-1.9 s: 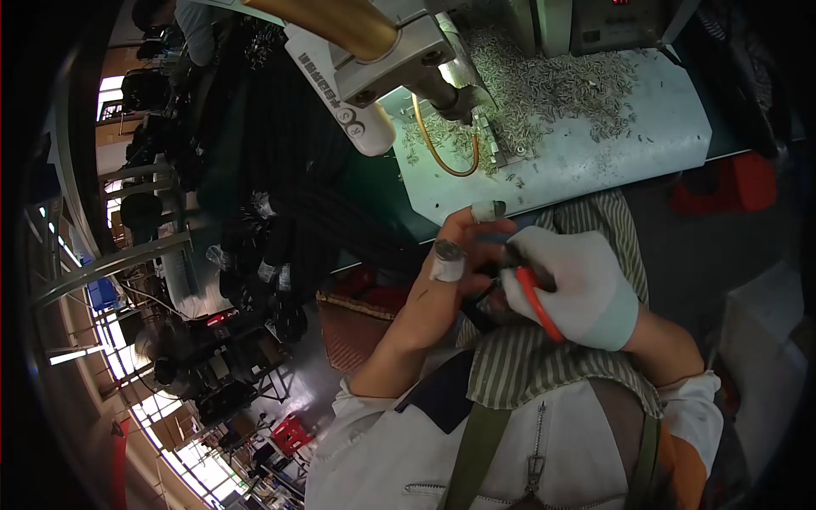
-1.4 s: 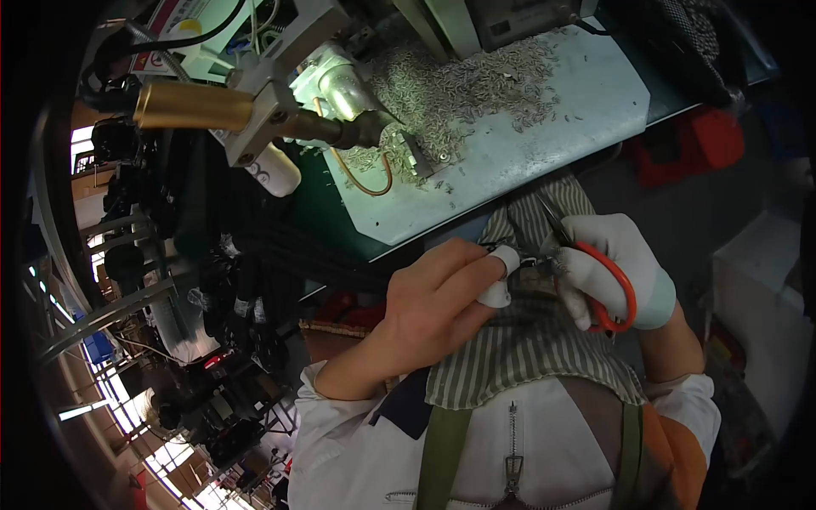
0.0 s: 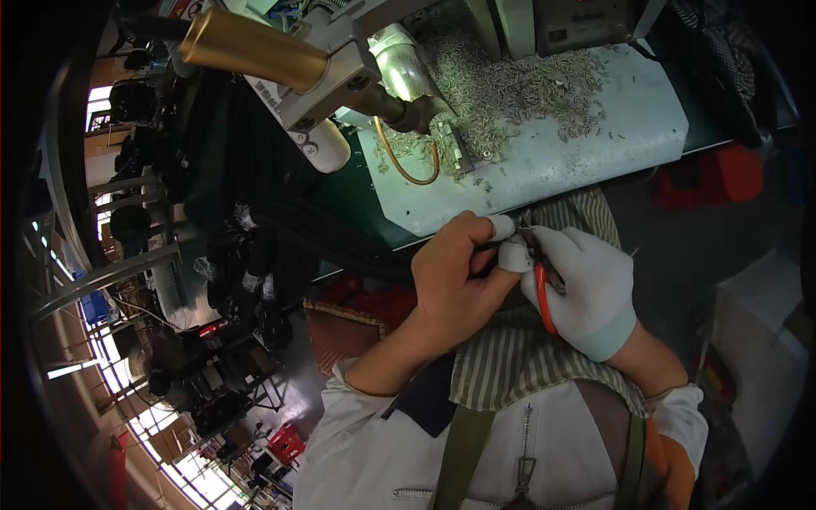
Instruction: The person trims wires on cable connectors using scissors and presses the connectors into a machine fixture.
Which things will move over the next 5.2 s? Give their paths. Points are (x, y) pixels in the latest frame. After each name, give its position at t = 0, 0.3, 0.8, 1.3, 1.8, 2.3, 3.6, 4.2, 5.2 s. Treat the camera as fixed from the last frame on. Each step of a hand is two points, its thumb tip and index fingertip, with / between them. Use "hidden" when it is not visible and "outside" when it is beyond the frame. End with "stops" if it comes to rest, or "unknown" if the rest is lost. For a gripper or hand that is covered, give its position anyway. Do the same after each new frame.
red-handled scissors: (541, 280) (550, 278) (526, 267) (491, 142) (483, 132) (484, 130) (560, 327) (295, 352) (551, 371)
bundle of black connector cables: (389, 265) (387, 269) (373, 264) (413, 255) (404, 246) (406, 243) (262, 338) (158, 419) hidden
left hand: (516, 255)/(494, 228) (510, 239)/(503, 222) (482, 234)/(485, 210) (431, 159)/(433, 148) (430, 160)/(418, 164) (424, 163)/(415, 159) (287, 390)/(278, 358) (114, 445)/(111, 445) unknown
right hand: (533, 264)/(538, 240) (529, 279)/(539, 284) (506, 259)/(515, 260) (469, 137)/(492, 150) (455, 136)/(474, 147) (457, 133)/(476, 145) (536, 308)/(545, 281) (289, 370)/(293, 352) (528, 384)/(544, 362)

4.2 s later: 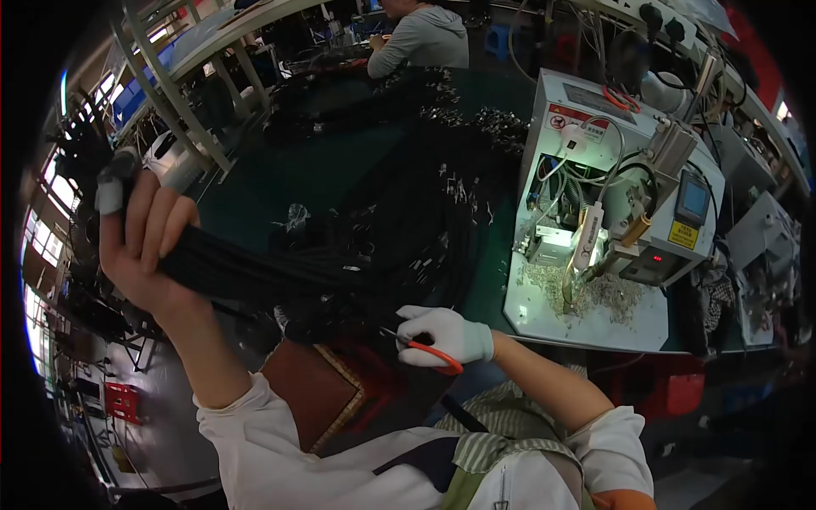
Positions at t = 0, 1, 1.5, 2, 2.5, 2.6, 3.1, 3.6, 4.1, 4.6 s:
red-handled scissors: (423, 349) (575, 437) (617, 462) (680, 419) hidden hidden hidden (637, 384) (605, 390) (622, 381)
left hand: (108, 187)/(121, 179) (640, 116)/(637, 123) (637, 132)/(633, 138) (642, 168)/(639, 172) (634, 201)/(630, 204) (631, 207)/(628, 210) (615, 248)/(612, 249) (613, 282)/(611, 281) (619, 328)/(617, 325) (588, 380)/(590, 371)
right hand: (407, 359)/(411, 349) (566, 438)/(570, 432) (613, 469)/(607, 459) (680, 408)/(690, 389) (615, 383)/(630, 362) (620, 382)/(635, 361) (609, 376)/(618, 359) (640, 367)/(632, 363) (605, 378)/(600, 382) (616, 377)/(610, 373)

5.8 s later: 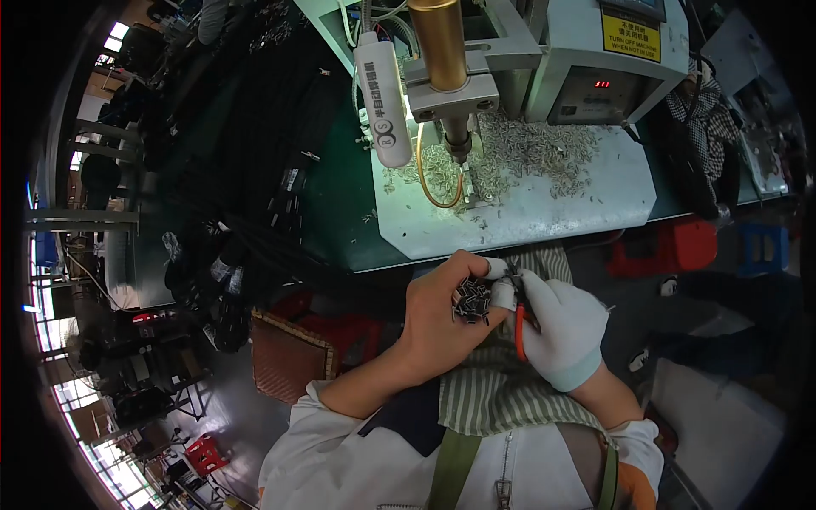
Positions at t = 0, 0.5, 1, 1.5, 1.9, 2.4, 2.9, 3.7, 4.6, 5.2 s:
red-handled scissors: (520, 312) (544, 256) (502, 171) (501, 170) (501, 171) (492, 228) (536, 204) (500, 174) (505, 233) (540, 292)
bundle of black connector cables: (469, 300) (394, 224) (407, 234) (404, 254) (403, 253) (410, 231) (402, 197) (403, 244) (418, 235) (455, 300)
left hand: (502, 303)/(483, 274) (433, 228)/(434, 222) (447, 187)/(433, 180) (428, 214)/(428, 184) (435, 207)/(436, 178) (456, 222)/(445, 212) (437, 202)/(432, 197) (442, 197)/(441, 178) (453, 248)/(452, 231) (474, 299)/(476, 268)
right hand: (521, 309)/(525, 275) (521, 245)/(525, 262) (480, 168)/(491, 186) (478, 169)/(490, 187) (479, 168)/(491, 187) (485, 221)/(505, 220) (514, 191)/(518, 213) (478, 170)/(490, 189) (479, 226)/(491, 240) (511, 289)/(518, 283)

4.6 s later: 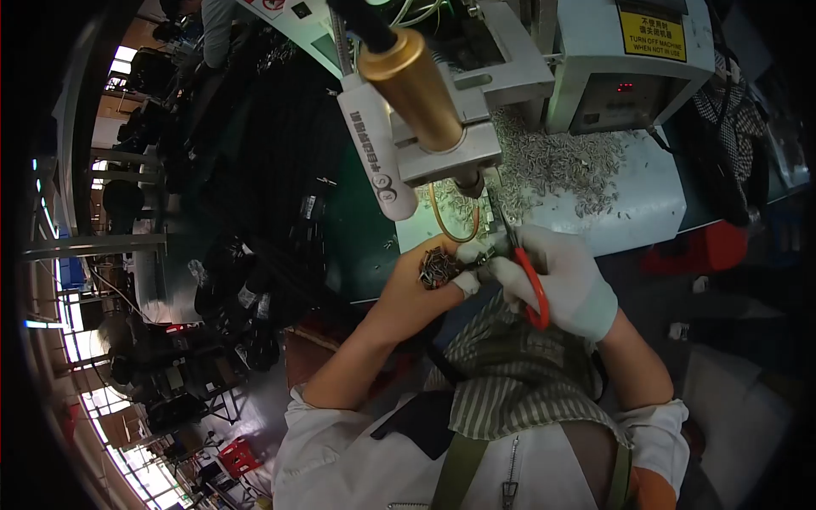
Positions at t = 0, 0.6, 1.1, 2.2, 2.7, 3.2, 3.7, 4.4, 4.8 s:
red-handled scissors: (525, 268) (560, 331) (560, 342) (582, 351) (557, 384) (535, 352) (543, 374) (533, 349) (517, 345)
bundle of black connector cables: (437, 269) (474, 340) (416, 314) (484, 354) (477, 417) (452, 337) (476, 336) (482, 332) (446, 295)
left hand: (474, 281)/(472, 262) (493, 337)/(494, 311) (450, 310)/(475, 280) (526, 354)/(527, 323) (485, 407)/(519, 410) (497, 338)/(486, 319) (515, 340)/(503, 300) (516, 331)/(497, 308) (481, 305)/(483, 298)
right hand: (498, 263)/(512, 274) (530, 329)/(538, 321) (555, 327)/(560, 313) (558, 337)/(555, 321) (532, 396)/(541, 412) (539, 343)/(539, 314) (529, 363)/(535, 342) (526, 335)/(532, 314) (500, 337)/(508, 335)

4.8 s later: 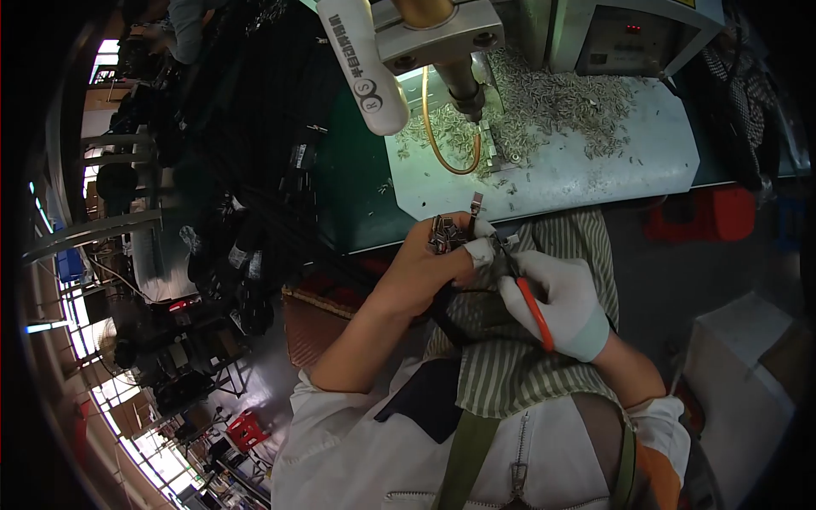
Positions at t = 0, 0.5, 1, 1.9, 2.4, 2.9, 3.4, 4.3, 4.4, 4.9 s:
red-handled scissors: (525, 293) (527, 142) (521, 132) (529, 143) (562, 258) (601, 291) (578, 321) (542, 296) (541, 299) (531, 282)
bundle of black connector cables: (445, 237) (433, 213) (434, 213) (435, 209) (462, 284) (507, 346) (485, 358) (475, 298) (463, 291) (446, 247)
left hand: (485, 248)/(486, 241) (468, 139)/(460, 148) (461, 144)/(452, 145) (461, 151)/(459, 151) (495, 290)/(502, 260) (533, 315)/(566, 297) (516, 342)/(543, 334) (505, 276)/(505, 240) (504, 280)/(499, 241) (492, 247)/(486, 228)
right hand: (507, 284)/(516, 282) (505, 130)/(522, 151) (496, 130)/(510, 148) (507, 145)/(521, 157) (531, 269)/(537, 240) (585, 275)/(586, 310) (556, 326)/(557, 344) (523, 293)/(530, 281) (522, 293)/(528, 280) (512, 282)/(511, 268)

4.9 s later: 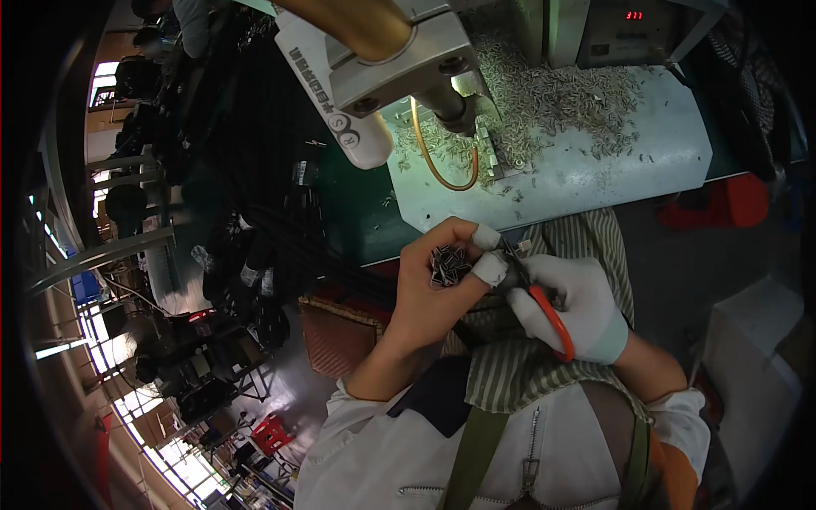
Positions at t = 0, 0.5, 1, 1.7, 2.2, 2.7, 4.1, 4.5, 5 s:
red-handled scissors: (538, 297) (554, 178) (521, 135) (523, 136) (524, 141) (578, 286) (549, 328) (546, 312) (547, 309)
bundle of black connector cables: (449, 265) (429, 237) (431, 228) (433, 248) (434, 233) (414, 267) (460, 292) (457, 273) (485, 303)
left hand: (496, 263)/(489, 243) (459, 165)/(456, 166) (473, 149)/(459, 149) (463, 158)/(462, 161) (459, 164)/(459, 163) (426, 236)/(451, 219) (507, 278)/(492, 252) (506, 270)/(495, 250) (505, 276)/(501, 245)
right hand: (518, 298)/(517, 282) (529, 172)/(535, 190) (496, 135)/(506, 150) (495, 138)/(508, 156) (499, 141)/(510, 157) (560, 271)/(571, 241) (533, 325)/(535, 300) (533, 305)/(532, 279) (531, 301)/(530, 279)

